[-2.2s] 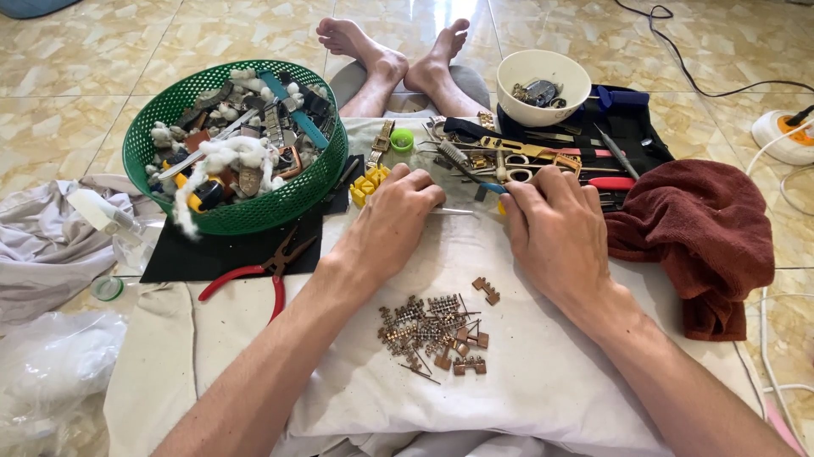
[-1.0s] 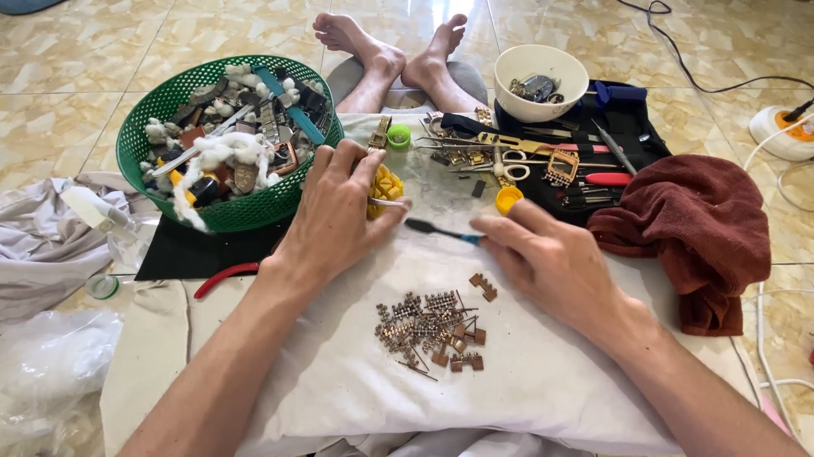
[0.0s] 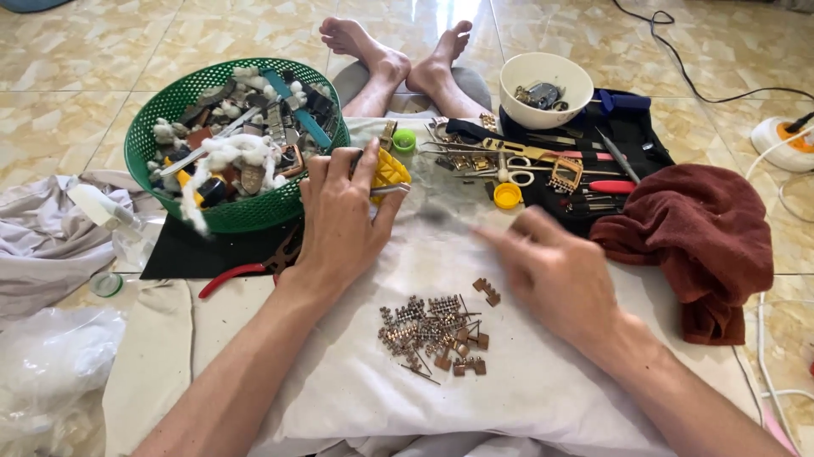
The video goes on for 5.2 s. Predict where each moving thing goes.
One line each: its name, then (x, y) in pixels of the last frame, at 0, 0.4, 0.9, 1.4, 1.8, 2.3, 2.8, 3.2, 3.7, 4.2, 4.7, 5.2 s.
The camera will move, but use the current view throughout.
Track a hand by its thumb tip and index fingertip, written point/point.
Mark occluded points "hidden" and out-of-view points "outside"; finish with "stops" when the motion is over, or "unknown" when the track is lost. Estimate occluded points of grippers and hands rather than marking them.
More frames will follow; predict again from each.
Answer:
blue and black toothbrush: (481, 234) (468, 236) (491, 234) (491, 234) (491, 234) (491, 234) (491, 234) (491, 234) (491, 234) (491, 234) (491, 234) (485, 214)
yellow slotted watch band holder block: (388, 174) (388, 174) (398, 201) (399, 201) (402, 202) (400, 200) (399, 199) (400, 201) (400, 201) (400, 201) (394, 188) (387, 188)
small round yellow cap: (506, 196) (506, 196) (502, 193) (475, 201) (438, 180) (312, 156) stops
metal tweezers: (387, 189) (385, 189) (396, 214) (395, 215) (397, 218) (395, 220) (392, 221) (394, 226) (395, 230) (395, 231) (389, 212) (383, 207)
left hand: (401, 192)/(377, 141) (402, 190)/(375, 141) (413, 222)/(402, 165) (413, 222)/(400, 167) (417, 226)/(404, 172) (407, 222)/(391, 177) (413, 225)/(396, 174) (416, 225)/(400, 167) (420, 231)/(406, 165) (428, 238)/(415, 171) (401, 216)/(397, 165) (403, 209)/(393, 178)
right hand: (503, 245)/(477, 241) (502, 252)/(474, 245) (502, 205)/(503, 196) (477, 216)/(475, 210) (442, 197)/(446, 189) (321, 170)/(314, 163) (479, 126)/(453, 129) (533, 132)/(482, 142) (585, 136)/(515, 121) (569, 141)/(505, 123) (468, 188)/(468, 187) (475, 212)/(474, 198)

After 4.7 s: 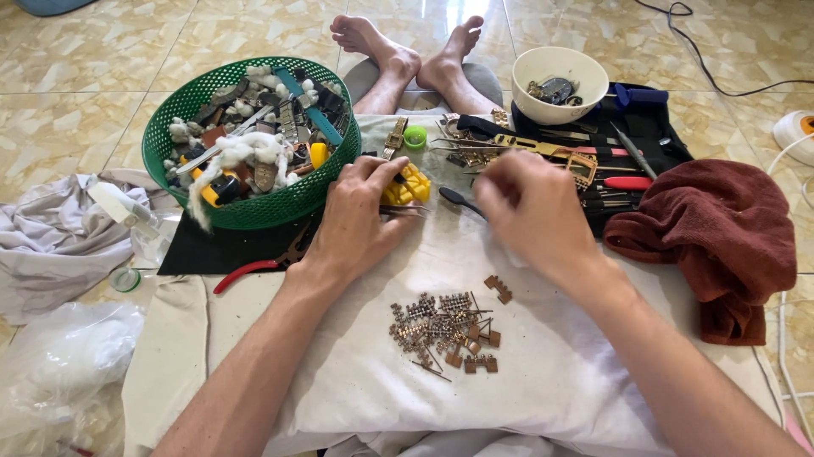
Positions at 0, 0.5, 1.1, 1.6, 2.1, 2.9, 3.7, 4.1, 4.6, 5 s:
blue and black toothbrush: (481, 212) (503, 211) (445, 240) (438, 243) (468, 206) (430, 201) (432, 195) (435, 216) (452, 196) (471, 217)
yellow slotted watch band holder block: (406, 185) (399, 185) (401, 183) (404, 186) (392, 167) (390, 162) (392, 163) stops
metal tweezers: (401, 209) (396, 204) (388, 175) (384, 180) (380, 186) (378, 183) (383, 176) stops
left hand: (414, 214)/(409, 161) (415, 206)/(405, 175) (399, 167)/(385, 158) (403, 183)/(402, 163) (402, 182)/(386, 145) (396, 179)/(384, 139) (391, 177)/(383, 140) (393, 181)/(388, 147) stops
right hand: (481, 185)/(481, 184) (488, 209)/(488, 195) (478, 251)/(450, 241) (477, 255)/(439, 250) (493, 232)/(468, 217) (460, 215)/(433, 206) (459, 210)/(435, 203) (464, 233)/(437, 222) (482, 221)/(452, 203) (498, 233)/(476, 228)

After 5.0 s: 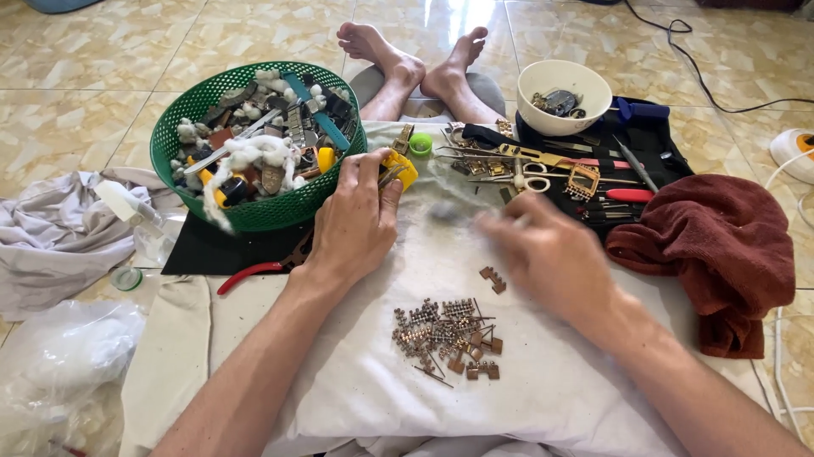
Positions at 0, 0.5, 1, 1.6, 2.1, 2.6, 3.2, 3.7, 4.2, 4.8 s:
blue and black toothbrush: (473, 220) (437, 250) (500, 189) (505, 227) (486, 249) (437, 258) (450, 228) (461, 228) stops
yellow slotted watch band holder block: (397, 170) (400, 170) (401, 168) (405, 179) (406, 184) (406, 183) (400, 172) stops
metal tweezers: (388, 176) (388, 177) (388, 178) (395, 189) (397, 193) (386, 201) (379, 190) (379, 194) hidden hidden
white cotton wad: (387, 246) (387, 246) (387, 246) (387, 246) (387, 246) (387, 246) (387, 246) (387, 246) (365, 204) (337, 151)
left hand: (395, 181)/(392, 150) (396, 178)/(393, 150) (399, 181)/(395, 150) (409, 191)/(405, 158) (413, 201)/(407, 168) (407, 208)/(411, 169) (399, 196)/(405, 154) (390, 198)/(408, 165) (411, 208)/(407, 206) (351, 158)/(338, 137)
right hand: (500, 236)/(478, 231) (469, 264)/(442, 256) (528, 212)/(504, 201) (530, 249)/(517, 242) (501, 258)/(497, 268) (471, 262)/(439, 264) (483, 240)/(460, 233) (489, 238)/(468, 232) stops

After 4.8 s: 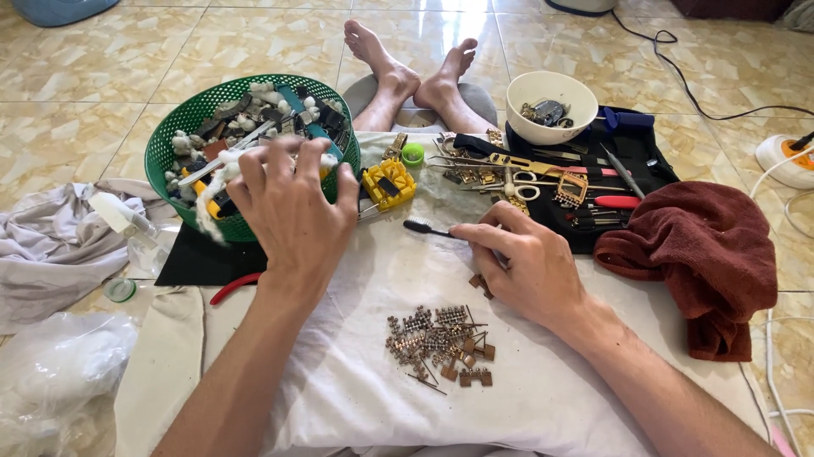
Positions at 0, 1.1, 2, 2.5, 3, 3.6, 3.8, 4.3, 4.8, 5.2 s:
blue and black toothbrush: (454, 235) (451, 239) (457, 234) (448, 209) (421, 233) (445, 197) (456, 189) (448, 236) (455, 200) (446, 223)
yellow slotted watch band holder block: (388, 184) (388, 171) (326, 141) stops
left hand: (341, 168)/(327, 147) (396, 195)/(391, 166) (342, 168)/(320, 112) (341, 176)/(331, 128) (341, 171)/(332, 126) (342, 171)/(331, 126) (342, 172)/(331, 127) (341, 170)/(333, 127) (341, 174)/(331, 129) (346, 182)/(334, 129)
right hand: (476, 243)/(457, 236) (464, 242)/(453, 236) (469, 244)/(457, 229) (474, 221)/(461, 217) (448, 237)/(432, 242) (466, 212)/(454, 210) (471, 206)/(462, 206) (467, 245)/(461, 254) (470, 212)/(468, 216) (465, 240)/(460, 240)

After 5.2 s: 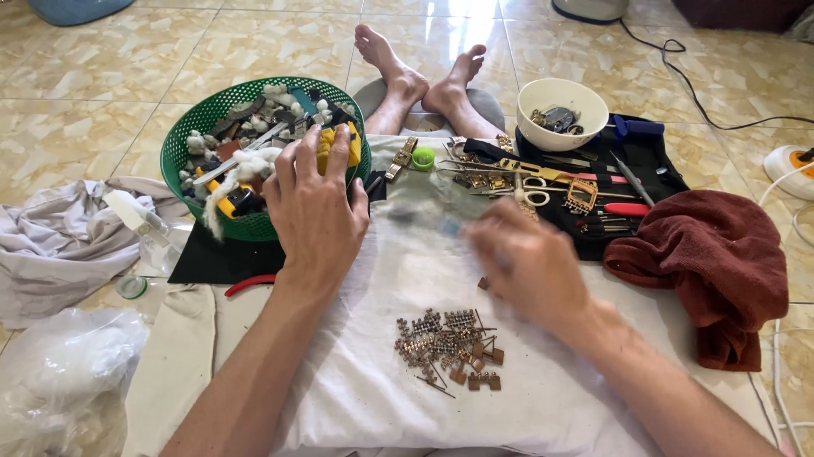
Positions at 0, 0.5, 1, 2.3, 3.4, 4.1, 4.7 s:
blue and black toothbrush: (454, 226) (506, 221) (485, 243) (543, 246) (540, 239) stops
copper watch band link: (490, 287) (490, 287) (490, 287) (490, 287) (490, 287) (490, 287) (423, 234)
left hand: (356, 183)/(347, 130) (391, 191)/(405, 175) (390, 199)/(422, 186) (384, 201)/(408, 191) (417, 200)/(417, 199) (387, 211)/(413, 188) (421, 246)/(436, 208)
right hand: (473, 243)/(468, 243) (516, 238)/(514, 231) (494, 259)/(488, 254) (555, 263)/(552, 261) (504, 265)/(494, 258) (446, 228)/(443, 217) (507, 209)/(497, 200)

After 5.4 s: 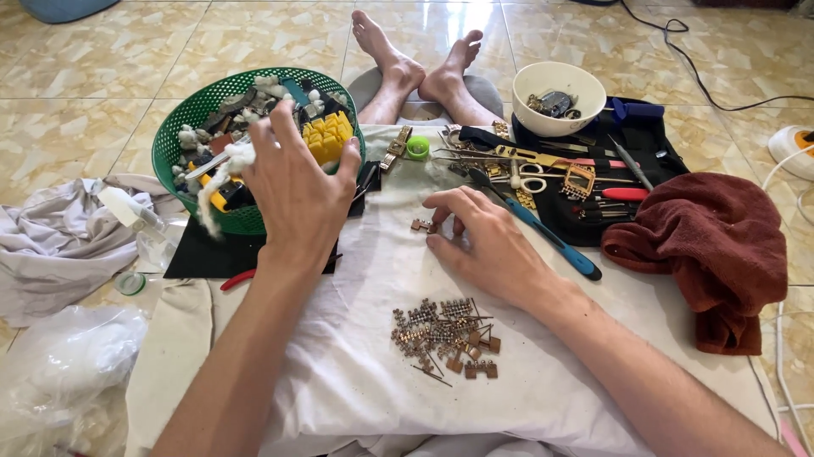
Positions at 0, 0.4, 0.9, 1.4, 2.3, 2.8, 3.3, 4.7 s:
yellow slotted watch band holder block: (328, 137) (373, 140) (431, 207) (430, 211) stops
copper watch band link: (422, 226) (422, 227) (453, 190) (435, 207) stops
small black tool: (369, 175) hidden hidden hidden (372, 168) (365, 180) (378, 170) (451, 193)
left hand: (350, 142)/(292, 99) (382, 166)/(348, 103) (421, 231)/(422, 149) (437, 208)/(423, 180) (383, 207)/(394, 175) (363, 196)/(361, 169) (384, 181)/(371, 184) (425, 213)/(421, 202)
right hand: (435, 242)/(424, 207) (438, 238)/(433, 215) (470, 203)/(494, 177) (464, 199)/(466, 200) (467, 189)/(463, 170) (446, 227)/(445, 171) (442, 236)/(442, 176) (457, 197)/(445, 183)

